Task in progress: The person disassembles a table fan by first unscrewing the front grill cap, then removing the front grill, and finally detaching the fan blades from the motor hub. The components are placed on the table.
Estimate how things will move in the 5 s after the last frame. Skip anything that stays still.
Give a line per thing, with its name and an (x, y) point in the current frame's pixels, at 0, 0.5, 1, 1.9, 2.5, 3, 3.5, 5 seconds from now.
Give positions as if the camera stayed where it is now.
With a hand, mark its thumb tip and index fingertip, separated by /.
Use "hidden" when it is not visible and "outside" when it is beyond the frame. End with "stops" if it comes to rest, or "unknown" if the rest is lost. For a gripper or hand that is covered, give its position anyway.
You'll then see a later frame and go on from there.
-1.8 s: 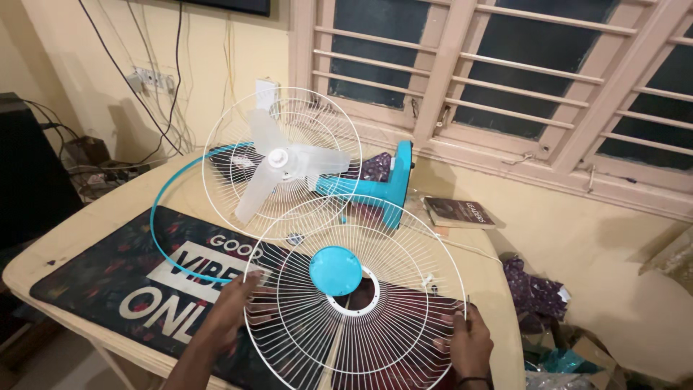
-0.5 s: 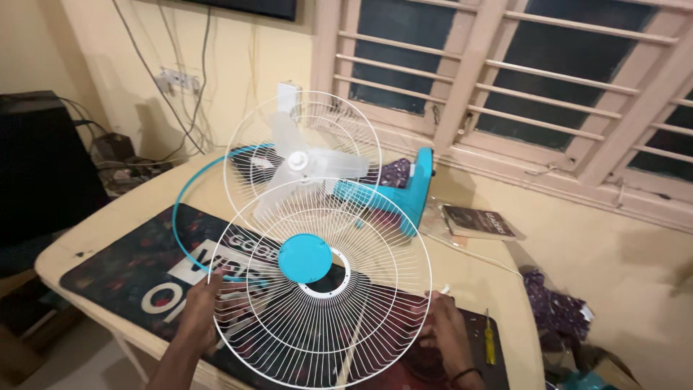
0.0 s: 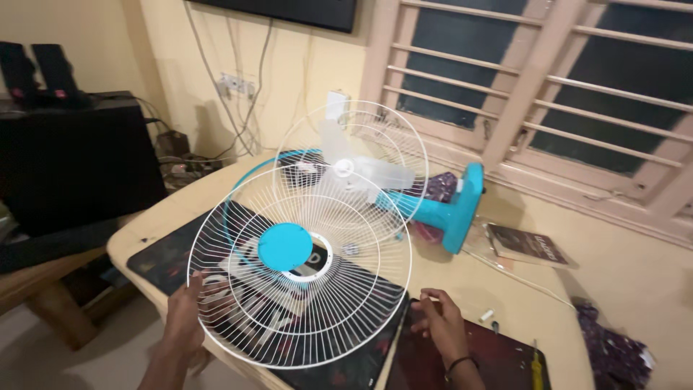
white front grill with blue centre disc: (299, 260) (254, 247) (250, 253) (255, 263) (250, 261) (241, 255) (220, 241) (224, 219)
blue table fan with rear grill: (374, 188) (374, 188) (374, 188) (374, 188) (377, 193) (378, 193) (382, 195) (403, 213)
translucent three-blade propeller: (349, 173) (349, 173) (349, 173) (349, 173) (349, 173) (349, 173) (349, 173) (372, 204)
white round blade cap: (343, 167) (343, 167) (343, 167) (343, 167) (343, 167) (343, 167) (343, 167) (372, 196)
left hand: (193, 275)/(211, 272) (155, 287)/(170, 281) (153, 287)/(170, 286) (153, 288)/(166, 290) (151, 288)/(164, 287) (146, 288)/(161, 286) (130, 289)/(145, 286) (170, 260)/(174, 256)
right hand: (425, 297)/(422, 293) (385, 259)/(397, 255) (374, 242)/(373, 248) (370, 241)/(370, 240) (372, 238)/(368, 241) (377, 240)/(377, 238) (385, 245)/(388, 242) (418, 273)/(416, 269)

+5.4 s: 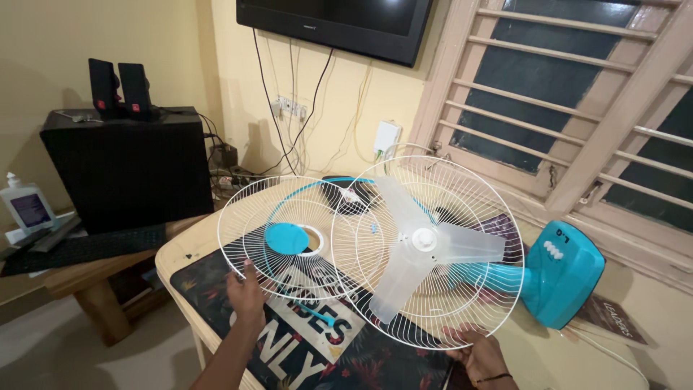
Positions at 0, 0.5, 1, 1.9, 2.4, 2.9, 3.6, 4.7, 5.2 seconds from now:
blue table fan with rear grill: (453, 260) (455, 268) (448, 270) (450, 272) (452, 278) (462, 292) (459, 293) (465, 291) (466, 294)
translucent three-blade propeller: (422, 246) (424, 255) (420, 256) (418, 259) (425, 265) (434, 283) stops
white round blade cap: (424, 239) (427, 249) (423, 258) (421, 262) (428, 270) (439, 286) stops
left hand: (249, 262)/(251, 263) (261, 265)/(260, 272) (310, 291)/(293, 277) (336, 304)/(330, 294) (339, 309)/(334, 304) (336, 324)/(332, 315) (353, 320)/(331, 298) (419, 293)/(414, 267) (416, 297)/(408, 269)
right hand: (463, 330)/(460, 323) (469, 341)/(469, 334) (466, 348)/(464, 343) (499, 335)/(498, 336) (489, 361)/(493, 348) (500, 389)/(505, 373) (496, 389)/(502, 375) (475, 358)/(473, 348) (475, 321)/(476, 314)

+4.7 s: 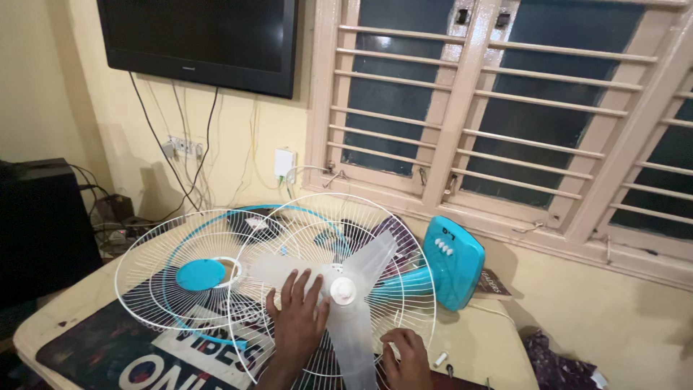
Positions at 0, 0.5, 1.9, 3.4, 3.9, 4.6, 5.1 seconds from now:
left hand: (326, 300)/(318, 278) (325, 304)/(313, 280) (324, 307)/(316, 281) (315, 296)/(321, 274) (325, 285)/(332, 269) (351, 302)/(333, 284) (354, 296)/(330, 285)
right hand: (387, 346)/(384, 337) (376, 312)/(376, 305) (330, 293)/(351, 286) (377, 281)/(380, 256) (382, 293)/(382, 280) (384, 298)/(383, 287) (386, 296)/(384, 285)

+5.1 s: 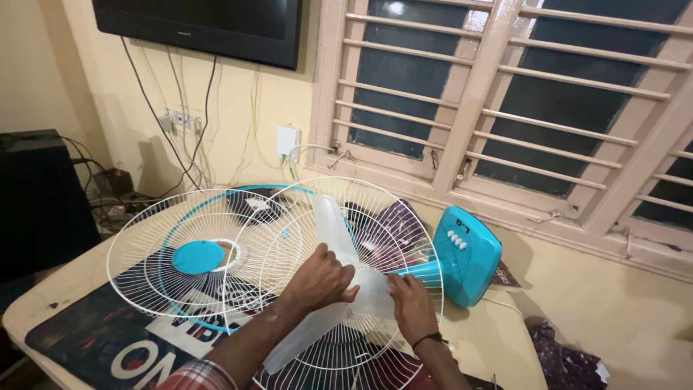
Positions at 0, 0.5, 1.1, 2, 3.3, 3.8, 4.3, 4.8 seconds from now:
left hand: (357, 289)/(332, 277) (360, 282)/(334, 289) (347, 304)/(356, 278) (347, 305)/(352, 281) (359, 288)/(332, 280) (354, 296)/(338, 274) (335, 295)/(313, 270) (332, 296)/(320, 271)
right hand: (391, 289)/(389, 277) (391, 292)/(391, 281) (389, 301)/(390, 287) (389, 299)/(390, 289) (389, 305)/(390, 288) (390, 301)/(389, 287) (347, 297)/(353, 265) (339, 296)/(349, 279)

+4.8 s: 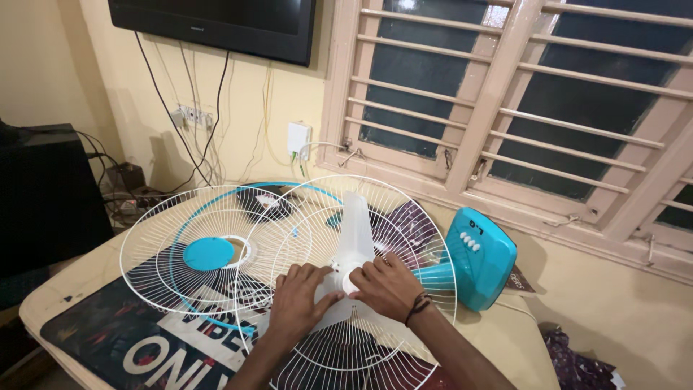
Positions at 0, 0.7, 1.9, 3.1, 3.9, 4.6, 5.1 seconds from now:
left hand: (343, 295)/(331, 269) (341, 298)/(324, 275) (339, 278)/(326, 250) (336, 282)/(325, 254) (337, 282)/(326, 254) (337, 282)/(326, 256) (331, 282)/(318, 256)
right hand: (351, 296)/(361, 278) (347, 275)/(366, 288) (371, 297)/(354, 271) (354, 291)/(352, 276) (354, 293)/(352, 272) (347, 288)/(355, 279) (365, 300)/(342, 275)

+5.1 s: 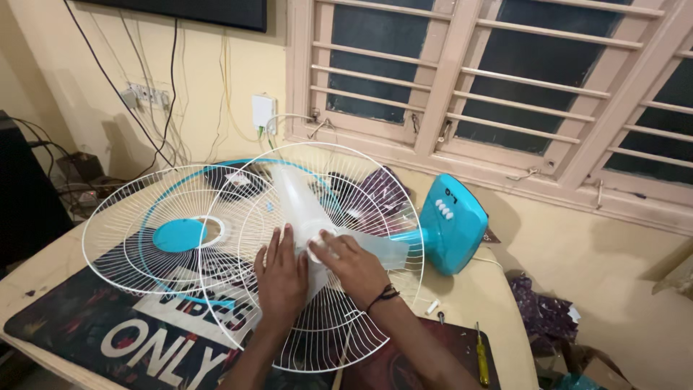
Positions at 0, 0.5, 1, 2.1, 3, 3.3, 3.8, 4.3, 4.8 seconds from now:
left hand: (304, 252)/(288, 229) (298, 253)/(285, 229) (295, 255)/(286, 230) stops
right hand: (338, 266)/(313, 244) (323, 262)/(309, 246) (313, 257)/(312, 243) (310, 260)/(328, 250) (309, 259)/(321, 248) (309, 258)/(322, 246) (331, 266)/(308, 246) (315, 263)/(312, 246) (321, 265)/(322, 233)

